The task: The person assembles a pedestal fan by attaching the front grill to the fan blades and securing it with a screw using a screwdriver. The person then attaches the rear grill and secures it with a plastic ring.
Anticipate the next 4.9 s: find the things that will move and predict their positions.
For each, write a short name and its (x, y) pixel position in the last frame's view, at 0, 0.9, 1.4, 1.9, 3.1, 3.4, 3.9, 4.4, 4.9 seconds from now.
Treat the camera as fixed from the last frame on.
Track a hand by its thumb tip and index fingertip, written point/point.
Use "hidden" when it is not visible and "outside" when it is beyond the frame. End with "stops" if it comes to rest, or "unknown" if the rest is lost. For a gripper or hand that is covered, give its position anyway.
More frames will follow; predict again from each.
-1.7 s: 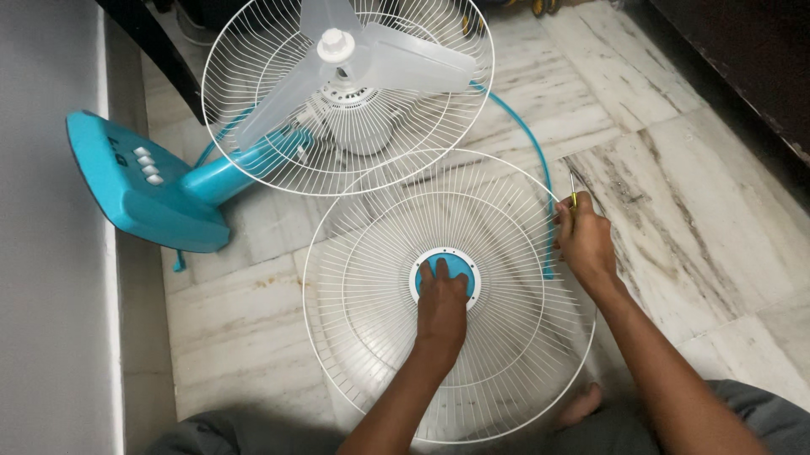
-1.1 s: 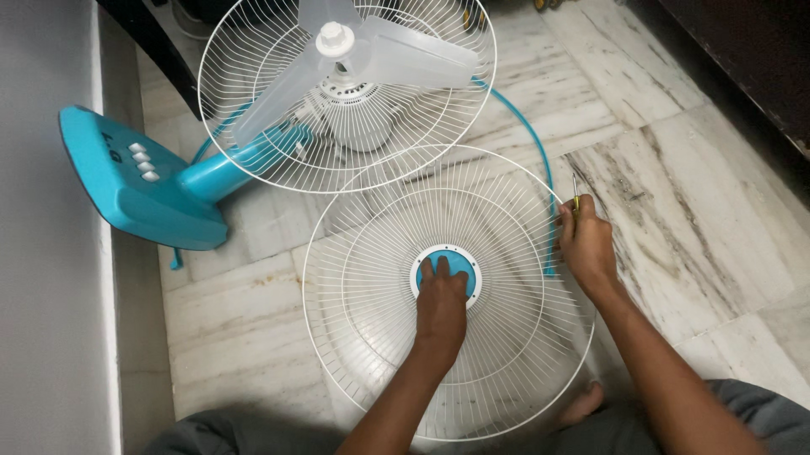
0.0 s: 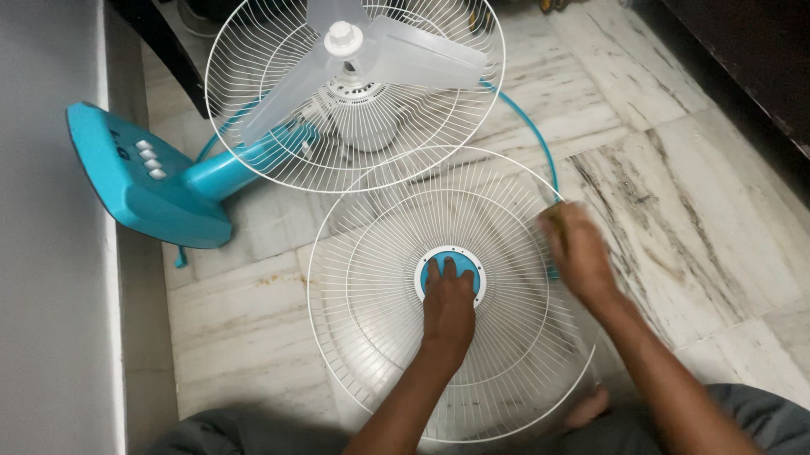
yellow-handled screwdriver: (554, 215) (502, 258) (498, 262) (532, 255) (513, 269) (512, 270) (512, 270) (513, 269) (500, 266)
left hand: (458, 297)/(465, 279) (462, 301)/(467, 279) (466, 296)/(468, 279) (468, 292)/(465, 278) (480, 280)/(480, 264) stops
right hand: (541, 223)/(545, 222) (485, 266)/(484, 260) (480, 267)/(486, 259) (532, 269)/(536, 249) (512, 281)/(512, 262) (510, 281)/(511, 264) (509, 282)/(511, 264) (509, 280)/(514, 264) (507, 269)/(505, 258)

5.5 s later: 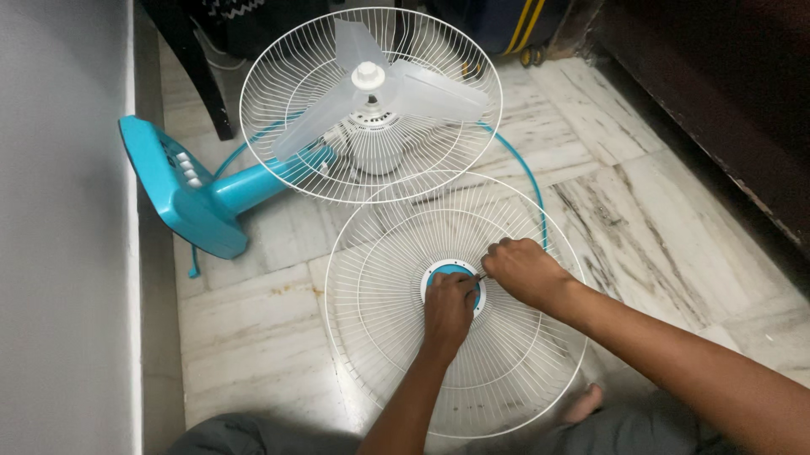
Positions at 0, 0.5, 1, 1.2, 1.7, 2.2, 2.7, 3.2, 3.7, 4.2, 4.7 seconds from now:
right hand: (506, 269)/(506, 272) (506, 268)/(496, 263) (499, 267)/(496, 263) (499, 267)/(489, 261) (500, 272)/(487, 261) (496, 269)/(501, 273) (492, 267)/(495, 266) (490, 267)/(482, 259) (490, 278)/(495, 276) (489, 274)/(490, 272) (496, 273)/(501, 268)

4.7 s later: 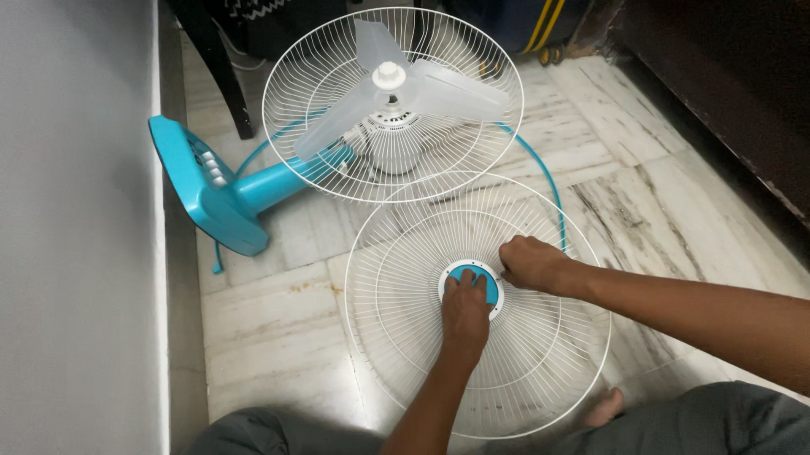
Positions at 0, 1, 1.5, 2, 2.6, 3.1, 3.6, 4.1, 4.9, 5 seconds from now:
yellow-handled screwdriver: (502, 276) (500, 276) (503, 276) (624, 271) (652, 251) (611, 268) (654, 236) (646, 218) (547, 264) (529, 268)
left hand: (488, 308)/(481, 280) (488, 307)/(480, 280) (488, 308)/(481, 280) (470, 298)/(479, 282) (487, 299)/(470, 298) (481, 299)/(474, 282) stops
right hand: (513, 274)/(518, 269) (509, 276)/(508, 262) (508, 277)/(521, 279) (601, 269)/(611, 272) (633, 241)/(624, 258) (591, 271)/(597, 271) (636, 243)/(645, 242) (633, 224)/(637, 215) (531, 270)/(530, 261) (516, 278)/(515, 272)

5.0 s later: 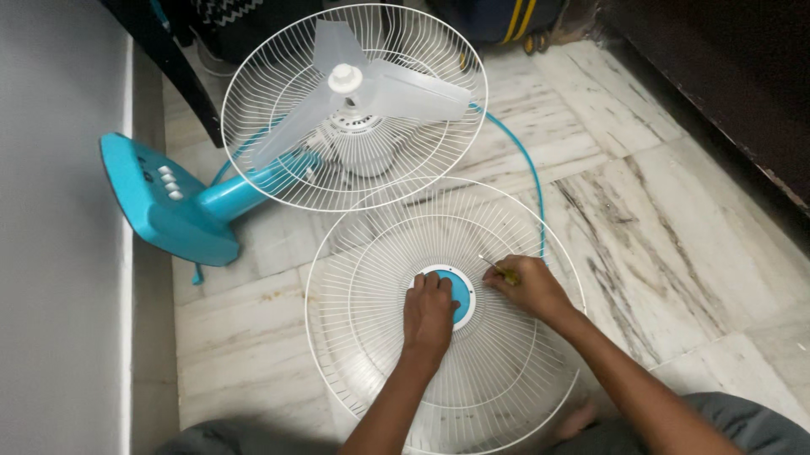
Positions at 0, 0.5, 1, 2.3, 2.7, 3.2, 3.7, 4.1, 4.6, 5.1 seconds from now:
yellow-handled screwdriver: (502, 272) (488, 283) (484, 279) (511, 284) (496, 288) (496, 287) (480, 290) (470, 292) (468, 293) (480, 287)
right hand: (489, 283)/(489, 276) (474, 292)/(478, 286) (475, 291)/(478, 288) (510, 291)/(508, 280) (496, 291)/(498, 286) (496, 292)/(495, 286) (495, 292)/(491, 293) (488, 292)/(493, 294) (483, 292)/(490, 290) (493, 295)/(477, 275)

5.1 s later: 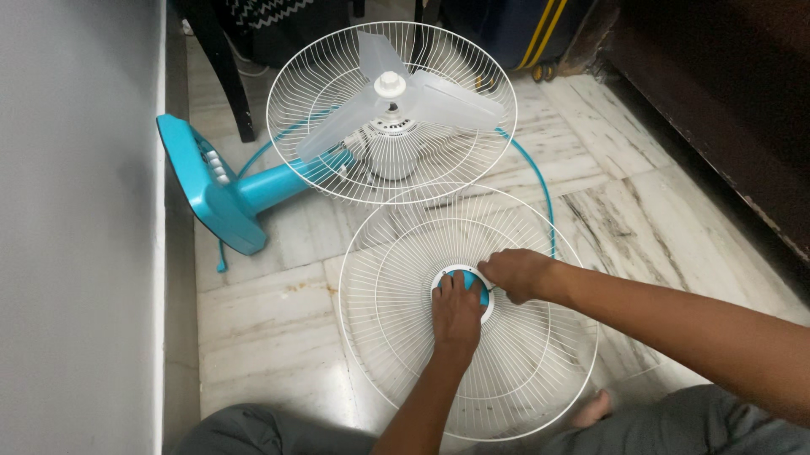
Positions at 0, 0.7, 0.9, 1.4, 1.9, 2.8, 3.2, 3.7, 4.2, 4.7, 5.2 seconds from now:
yellow-handled screwdriver: (495, 286) (500, 286) (489, 285) (494, 289) (497, 287) (619, 263) (625, 247) (618, 218) (614, 220) (613, 226) (614, 227)
left hand: (483, 307)/(476, 287) (481, 303)/(474, 286) (482, 303)/(476, 282) (478, 308)/(474, 292) (471, 312)/(474, 290) (473, 299)/(460, 291) (472, 300)/(463, 287) stops
right hand: (507, 293)/(492, 274) (503, 276)/(507, 273) (507, 291)/(498, 285) (503, 291)/(505, 287) (501, 288)/(509, 279) (605, 263)/(611, 269) (613, 250)/(620, 250) (623, 227)/(616, 216) (619, 228)/(612, 216) (615, 233)/(611, 225) (609, 231)/(608, 223)

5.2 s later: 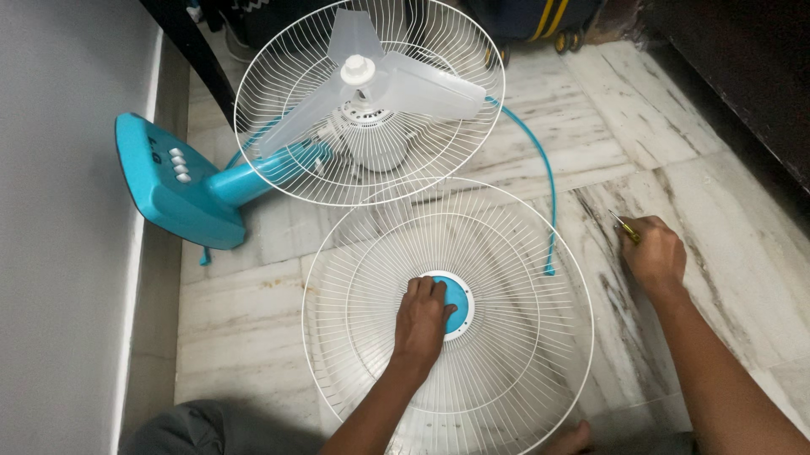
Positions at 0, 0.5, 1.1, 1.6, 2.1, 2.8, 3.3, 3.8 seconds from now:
yellow-handled screwdriver: (628, 229) (626, 229) (503, 290) (485, 293) (484, 290) (483, 291) (505, 280) (502, 292)
right hand: (621, 233)/(621, 223) (620, 233)/(623, 224) (491, 294)/(493, 285) (475, 297)/(473, 288) (470, 295)/(473, 285) (467, 292)/(470, 284) (492, 288)/(504, 269) (504, 300)/(496, 287)

